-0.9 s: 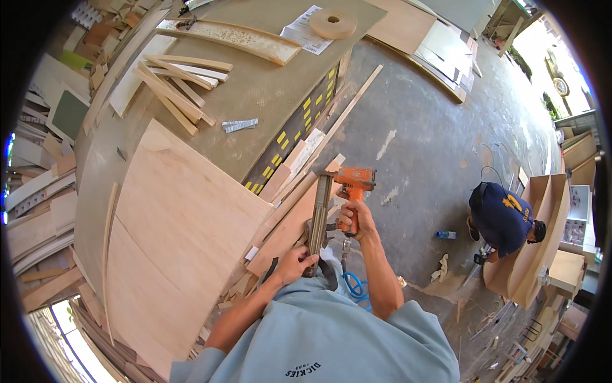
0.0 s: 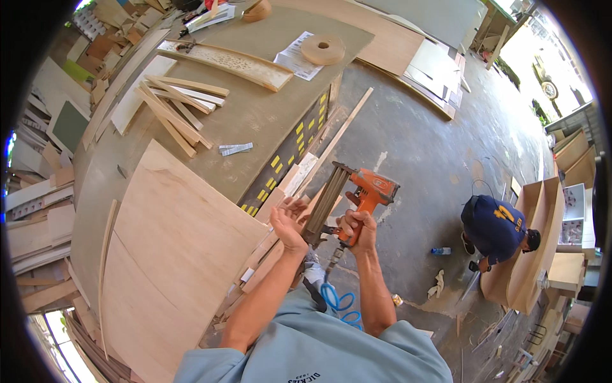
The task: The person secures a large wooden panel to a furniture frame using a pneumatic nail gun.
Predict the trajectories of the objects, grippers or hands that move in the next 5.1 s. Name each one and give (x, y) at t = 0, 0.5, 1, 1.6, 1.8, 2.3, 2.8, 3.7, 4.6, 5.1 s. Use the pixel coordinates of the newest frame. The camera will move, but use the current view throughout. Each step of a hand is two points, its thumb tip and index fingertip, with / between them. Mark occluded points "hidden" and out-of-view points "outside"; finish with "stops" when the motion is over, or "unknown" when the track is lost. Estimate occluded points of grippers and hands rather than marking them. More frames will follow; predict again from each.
orange pneumatic nail gun: (361, 193) (341, 208) (270, 242) (238, 269) (238, 269) (236, 269) (252, 253) (251, 250) (266, 231) (266, 231)
left hand: (272, 207)/(293, 199) (252, 284)/(254, 280) (233, 294)/(230, 290) (235, 292)/(229, 286) (236, 291)/(230, 286) (237, 291)/(230, 287) (229, 295)/(230, 289) (230, 284)/(232, 281) stops
right hand: (354, 213)/(349, 200) (343, 230)/(338, 220) (284, 263)/(284, 259) (255, 284)/(249, 276) (254, 283)/(248, 275) (252, 283)/(249, 277) (268, 269)/(263, 260) (267, 266)/(260, 258) (279, 250)/(277, 242) (280, 247)/(279, 242)

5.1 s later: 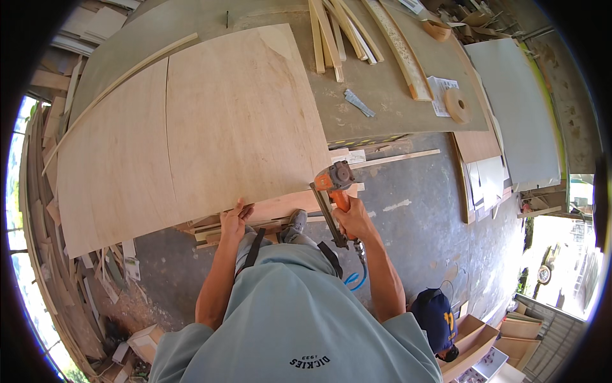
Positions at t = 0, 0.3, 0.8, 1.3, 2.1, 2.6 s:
orange pneumatic nail gun: (334, 187) (333, 186) (337, 186) (322, 196) (240, 208) (240, 207)
left hand: (240, 200)/(243, 199) (240, 200)/(243, 199) (238, 201)/(241, 200) (211, 219)/(209, 213) (213, 208)/(217, 210) (224, 210)/(225, 212)
right hand: (336, 210)/(333, 203) (337, 209)/(332, 199) (340, 208)/(335, 199) (323, 219)/(322, 211) (245, 231)/(244, 218) (244, 230)/(245, 219)

